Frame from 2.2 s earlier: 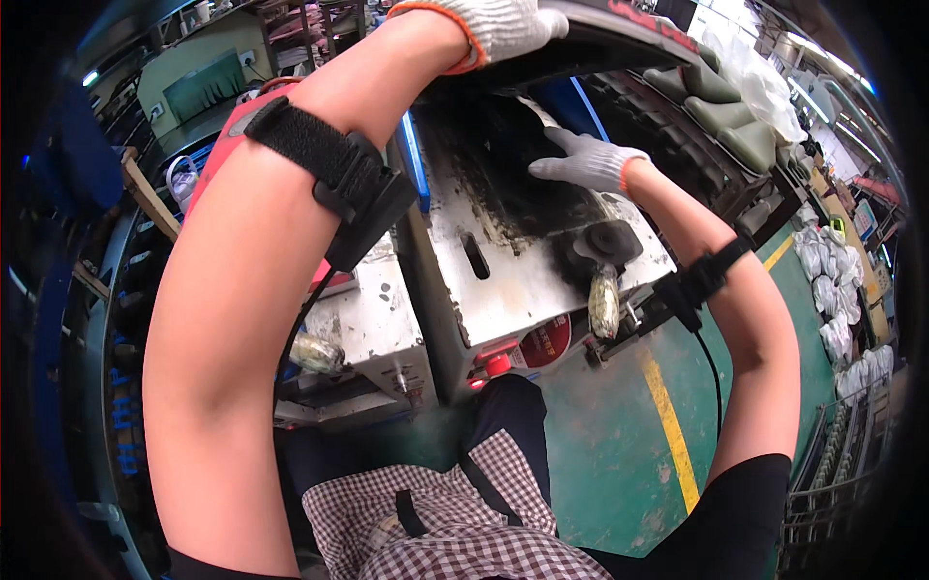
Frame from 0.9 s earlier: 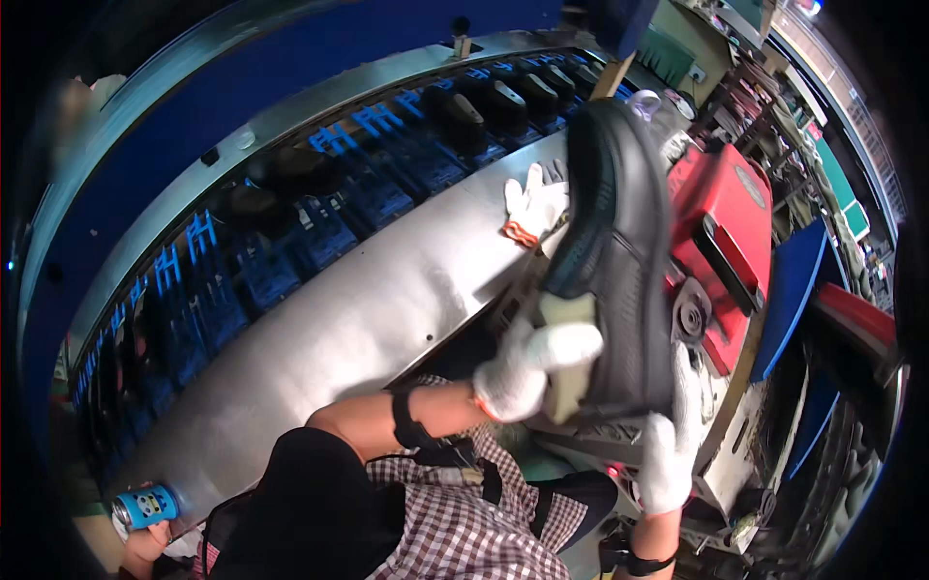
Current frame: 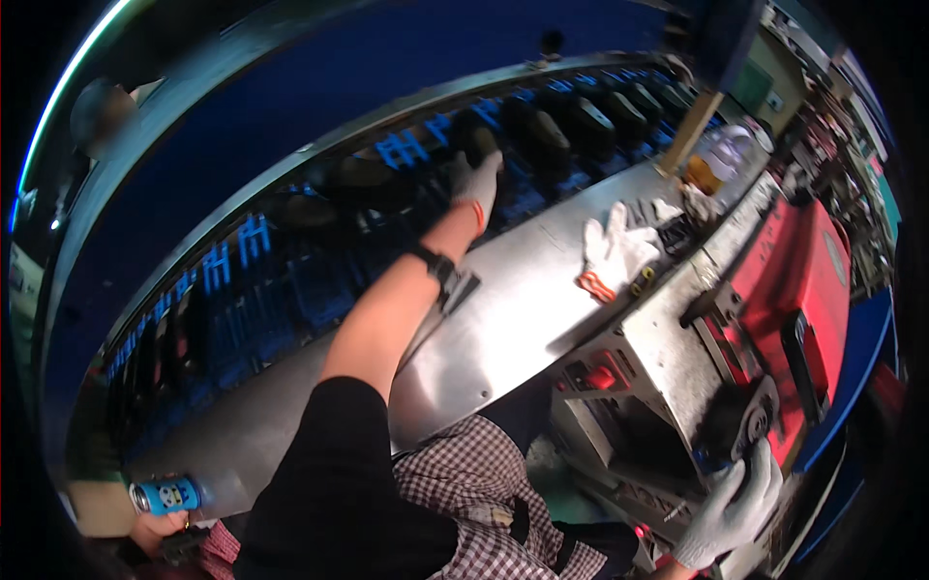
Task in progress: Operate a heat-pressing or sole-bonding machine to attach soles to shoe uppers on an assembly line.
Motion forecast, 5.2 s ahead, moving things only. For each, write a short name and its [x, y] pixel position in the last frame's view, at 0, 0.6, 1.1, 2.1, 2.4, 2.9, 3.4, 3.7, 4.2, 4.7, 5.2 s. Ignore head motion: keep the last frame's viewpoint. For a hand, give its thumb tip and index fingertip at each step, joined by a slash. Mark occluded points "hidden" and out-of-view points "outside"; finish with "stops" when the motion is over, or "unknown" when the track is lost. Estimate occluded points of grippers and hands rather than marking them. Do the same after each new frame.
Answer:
black leather shoe on a green last: [369, 181] [330, 176] [377, 244] [433, 322] [428, 323] [448, 327] [794, 539] hidden [831, 488] [827, 501] hidden
left hand: [497, 154]/[460, 150] [361, 154]/[346, 173] [353, 236]/[378, 228] [425, 324]/[442, 303] [414, 322]/[435, 305] [434, 333]/[457, 313] outside/[740, 509] unknown
right hand: [748, 467]/[765, 444] [751, 447]/[764, 435] [749, 453]/[768, 430] [741, 450]/[764, 425] [740, 451]/[763, 425] [739, 455]/[760, 431] outside/[777, 506] unknown

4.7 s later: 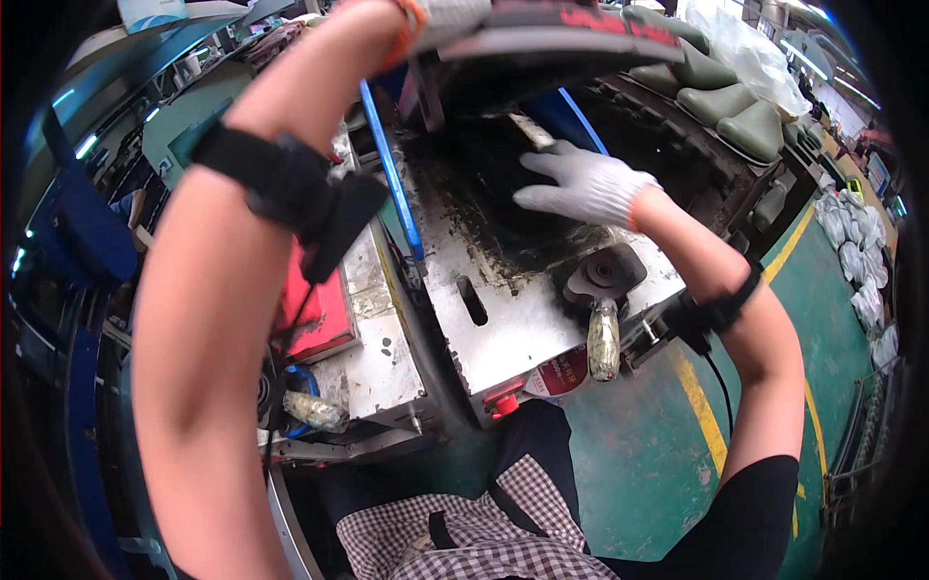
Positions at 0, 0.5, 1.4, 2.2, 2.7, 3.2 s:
red press lid with black handle: [544, 46] [502, 158] [507, 147] stops
round red and white printed fan: [557, 373] [557, 373] [557, 373] [557, 373] [552, 356] [573, 356]
left hand: outside/[457, 2] [492, 245]/[477, 195] [456, 305]/[454, 236] [215, 303]/[203, 298] stops
right hand: [524, 199]/[534, 158] [577, 350]/[575, 330] [579, 214]/[585, 184] [584, 362]/[599, 361] [566, 354]/[561, 354] [568, 374]/[570, 377]

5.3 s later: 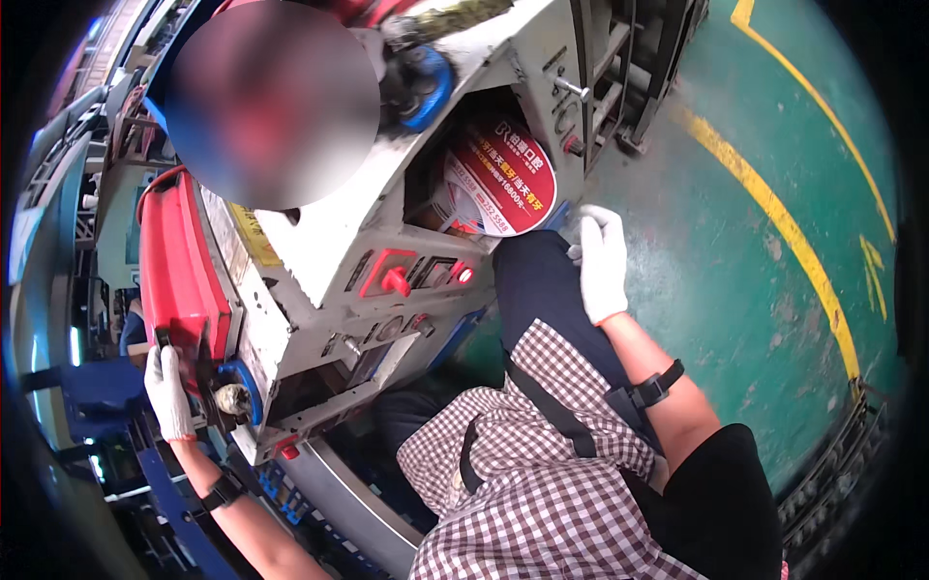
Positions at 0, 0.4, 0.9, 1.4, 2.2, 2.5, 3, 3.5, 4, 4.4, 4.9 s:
black leather shoe on a green last: hidden hidden hidden hidden hidden hidden hidden hidden [194, 293] [174, 329] [238, 477]
red press lid with black handle: [181, 275] [181, 275] [181, 275] [181, 275] [181, 275] [181, 275] [177, 298] [142, 309] [85, 317] [92, 357] [92, 357]
cam latch with tape-wrapped handle: [221, 399] [221, 399] [221, 399] [221, 399] [221, 399] [221, 399] [225, 420] [227, 434] stops
left hand: [168, 346]/[175, 351] [189, 336]/[195, 344] [183, 347]/[196, 348] [187, 345]/[191, 336] [196, 327]/[194, 308] [196, 327]/[196, 311] [196, 334]/[196, 315] [111, 351]/[99, 325] [72, 369]/[62, 358] [206, 445]/[185, 438] [237, 466]/[238, 454]
right hand: [583, 222]/[582, 212] [370, 382]/[353, 376] [230, 389]/[237, 363] [245, 384]/[242, 351] [252, 364]/[245, 341] [254, 361]/[246, 339] [270, 443]/[250, 415] [230, 416]/[230, 401] [208, 329]/[176, 276] [127, 357]/[148, 363] [134, 476]/[109, 399]

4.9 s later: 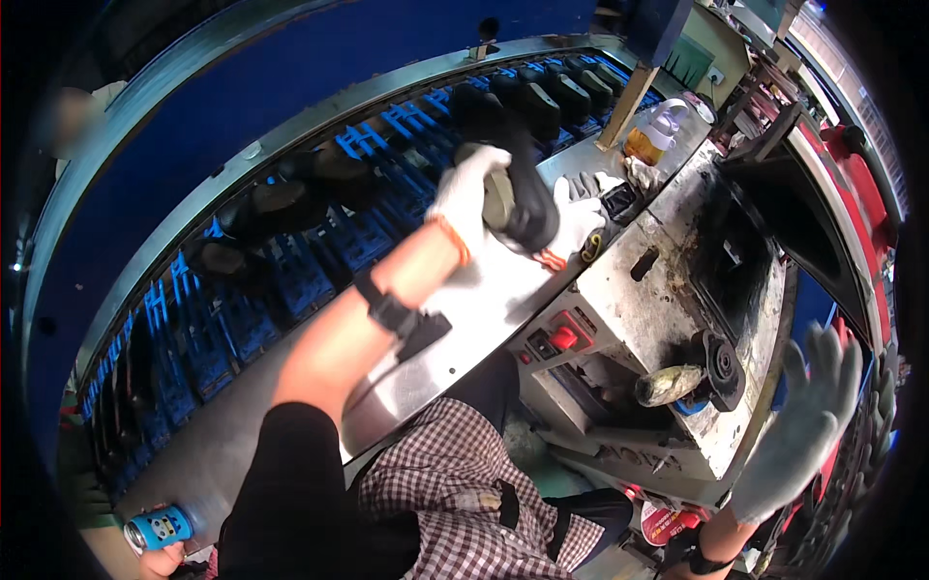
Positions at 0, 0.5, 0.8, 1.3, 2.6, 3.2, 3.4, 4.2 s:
black leather shoe on a green last: [504, 171] [426, 130] [440, 135] [440, 135] hidden hidden hidden hidden
black leather shoe on a green last: [340, 180] [340, 180] [324, 167] [320, 166] [754, 241] hidden hidden hidden
red press lid with black handle: [839, 217] [839, 217] [839, 217] [839, 217] [854, 241] [785, 264] [756, 272] [736, 280]
left hand: [499, 155]/[504, 157] [450, 125]/[422, 135] [359, 148]/[323, 155] [337, 160]/[328, 170] unknown
right hand: [838, 420]/[845, 337] [823, 441]/[834, 400] [809, 416]/[815, 385] [773, 431]/[779, 399] [730, 232]/[755, 231] [716, 401]/[727, 386] [603, 449]/[608, 416] [664, 493]/[663, 461]

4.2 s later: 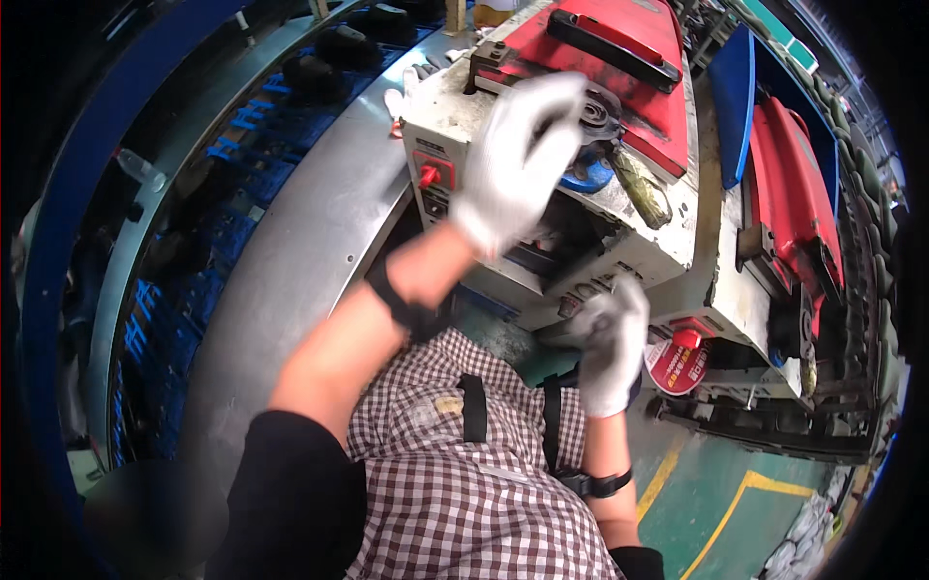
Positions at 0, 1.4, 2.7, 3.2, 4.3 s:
left hand: [565, 129]/[569, 87] [512, 223]/[486, 189] [497, 208]/[473, 177] [493, 218]/[464, 190] [497, 205]/[468, 183]
right hand: [633, 313]/[619, 280] [534, 329]/[536, 338] [530, 332]/[522, 330] [538, 333]/[531, 330] [530, 334]/[520, 330]

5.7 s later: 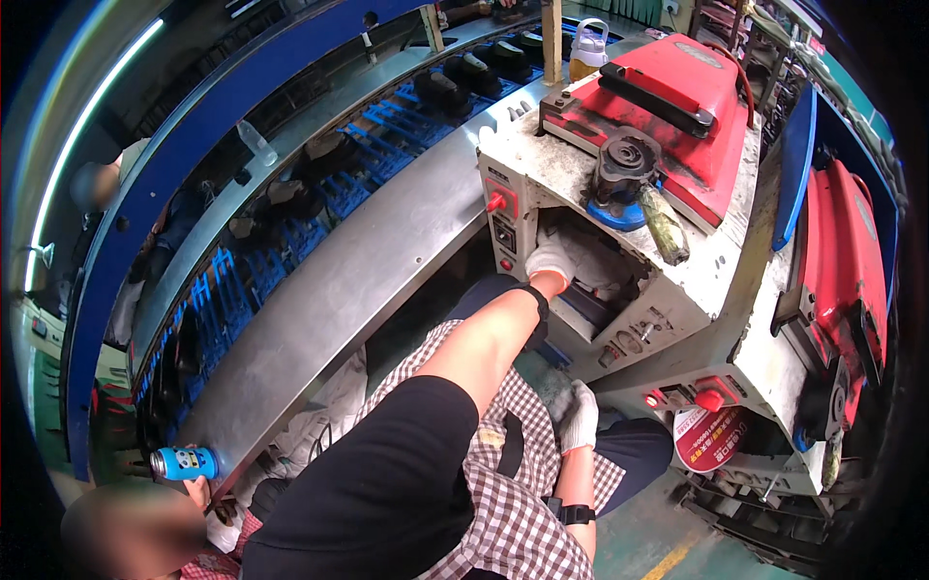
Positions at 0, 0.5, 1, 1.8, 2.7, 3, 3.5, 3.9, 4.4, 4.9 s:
left hand: [571, 257]/[552, 228] [563, 278]/[555, 267] [566, 317]/[572, 291] [583, 317]/[593, 292] [598, 324]/[600, 326] [582, 322]/[588, 316] [573, 309]/[568, 299] [595, 288]/[585, 267] [603, 311]/[598, 286] [653, 103]/[666, 94]
right hand: [580, 385]/[573, 381] [572, 382]/[565, 379] [574, 382]/[569, 378] [588, 384]/[580, 385] [579, 398]/[575, 396] [580, 401]/[575, 400] [583, 396]/[578, 395] [582, 396]/[578, 393] [579, 395]/[577, 391] [675, 240]/[688, 207]

